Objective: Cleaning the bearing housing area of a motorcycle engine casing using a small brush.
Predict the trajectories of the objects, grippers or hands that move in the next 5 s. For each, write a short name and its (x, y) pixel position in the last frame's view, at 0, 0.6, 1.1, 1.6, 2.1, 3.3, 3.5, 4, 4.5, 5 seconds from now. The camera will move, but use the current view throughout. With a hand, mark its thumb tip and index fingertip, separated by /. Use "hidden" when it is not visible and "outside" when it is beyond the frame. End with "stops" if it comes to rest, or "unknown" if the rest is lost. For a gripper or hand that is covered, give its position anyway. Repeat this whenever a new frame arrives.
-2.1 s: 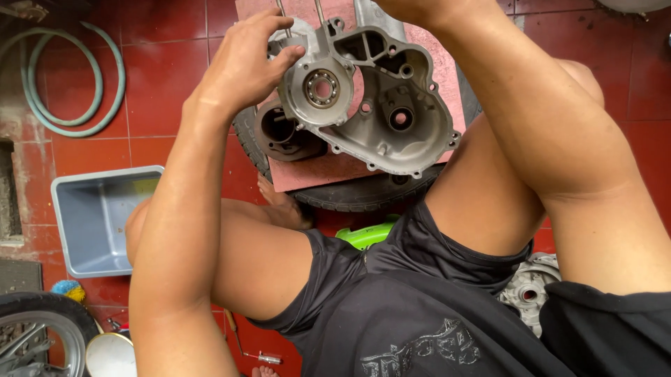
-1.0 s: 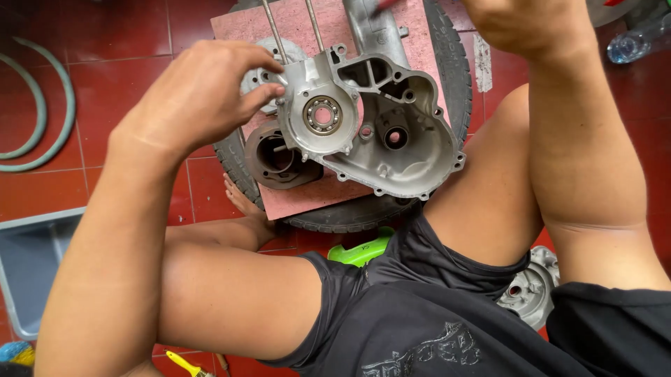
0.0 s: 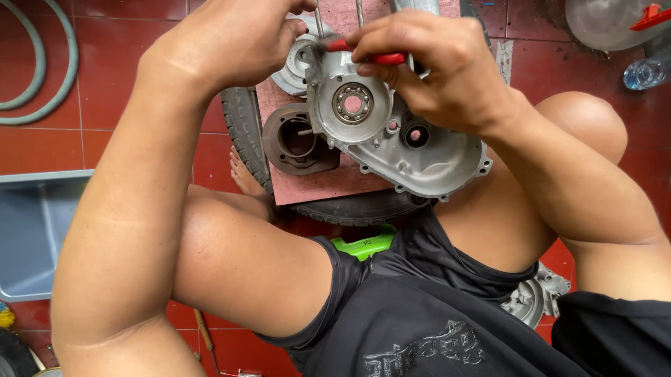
red-handled paint brush: (356, 50) (364, 83) (368, 54) (381, 32) (380, 3) (370, 69) (377, 99) (393, 42) (379, 63) (386, 63)
left hand: (298, 27)/(313, 9) (290, 16)/(311, 12) (295, 43)/(313, 47) (286, 39)/(316, 42) (264, 35)/(297, 24) (270, 37)/(292, 30) (270, 39)/(293, 32) (269, 44)/(288, 34) (264, 43)/(289, 35) (283, 25)/(324, 24)
right hand: (360, 63)/(358, 54) (356, 93)/(348, 72) (364, 41)/(366, 37) (389, 8)/(392, 15) (388, 8)/(393, 15) (360, 74)/(367, 59) (361, 93)/(365, 79) (378, 42)/(372, 44) (365, 60)/(367, 45) (368, 63)/(361, 56)

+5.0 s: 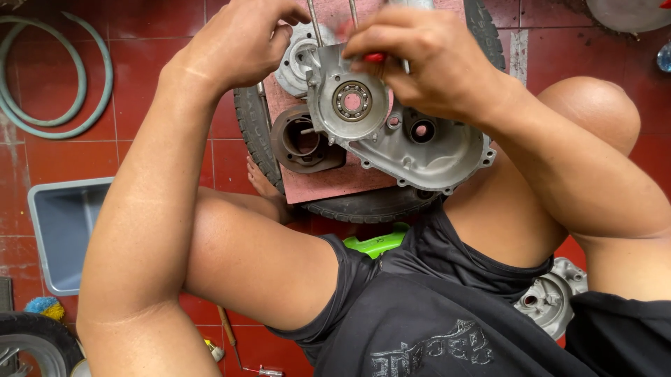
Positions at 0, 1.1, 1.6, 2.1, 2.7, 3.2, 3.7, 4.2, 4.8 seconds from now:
red-handled paint brush: (371, 59) (356, 41) (359, 89) (368, 74) (350, 71) (334, 60) (340, 75) (424, 109) (420, 149)
left hand: (278, 31)/(317, 27) (301, 57)/(331, 43) (316, 46)/(341, 39) (321, 44)/(334, 50) (318, 48)/(334, 50) (318, 42)/(331, 52) (317, 45)/(333, 42) (317, 42)/(331, 39) (316, 40)/(333, 38)
right hand: (354, 60)/(347, 54) (358, 61)/(349, 56) (349, 93)/(348, 77) (352, 70)/(372, 61) (341, 70)/(347, 59) (347, 82)/(335, 85) (343, 100)/(341, 84) (418, 119)/(415, 109) (422, 164)/(411, 155)

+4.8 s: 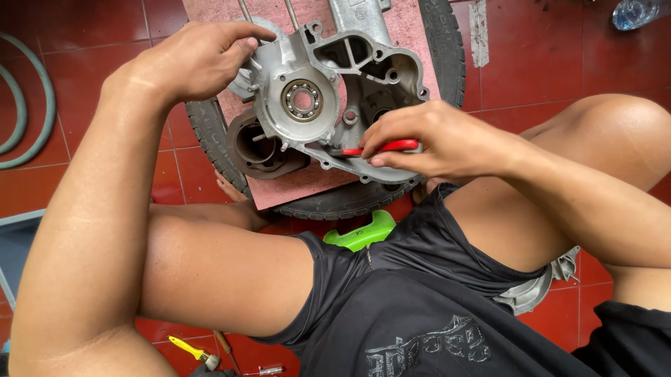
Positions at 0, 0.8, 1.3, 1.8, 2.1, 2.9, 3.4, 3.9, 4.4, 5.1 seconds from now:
red-handled paint brush: (372, 150) (367, 168) (374, 130) (372, 114) (378, 114) (400, 134) (400, 127) (386, 149) (370, 118) (420, 99)
right hand: (375, 165)/(364, 156) (364, 192)/(368, 182) (368, 149)/(373, 141) (364, 159)/(384, 149) (366, 161)/(392, 155) (369, 141)/(384, 145) (371, 128)/(381, 126) (382, 143)/(388, 146) (417, 186)/(378, 143) (391, 120)/(400, 104)

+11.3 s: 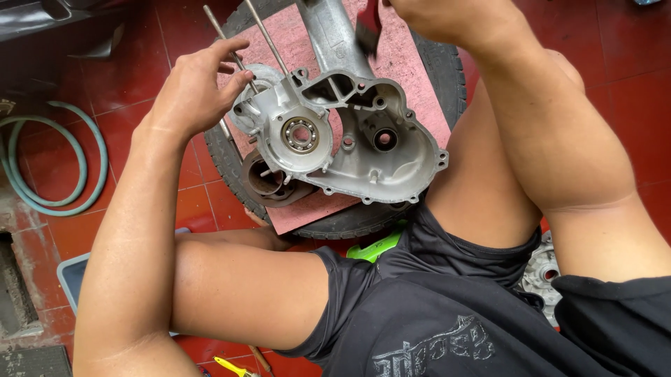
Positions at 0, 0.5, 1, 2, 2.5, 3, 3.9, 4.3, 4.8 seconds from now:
red-handled paint brush: hidden hidden (382, 45) (360, 66) (360, 67) (351, 84) (298, 137) (286, 130) (294, 133)

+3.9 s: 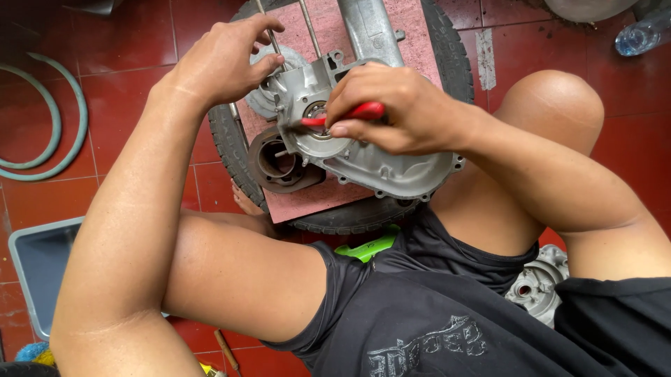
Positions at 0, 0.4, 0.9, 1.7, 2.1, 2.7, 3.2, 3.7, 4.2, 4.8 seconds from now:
red-handled paint brush: (333, 118) (321, 109) (328, 114) (339, 143) (341, 131) (335, 141) (327, 104) (328, 126) (328, 86) (348, 97)
left hand: (280, 61)/(282, 30) (277, 61)/(280, 24) (275, 63)/(281, 24) (275, 63)/(281, 25) (274, 65)/(280, 27) (275, 65)/(280, 25) (274, 64)/(280, 24) (276, 65)/(281, 26) (275, 66)/(281, 26) (273, 59)/(286, 51)
right hand: (332, 134)/(330, 123) (320, 132)/(322, 121) (330, 136)/(325, 118) (338, 163)/(331, 143) (328, 147)/(333, 130) (331, 158)/(328, 144) (327, 124)/(327, 115) (337, 144)/(313, 124) (332, 104)/(325, 95) (339, 91)/(345, 86)

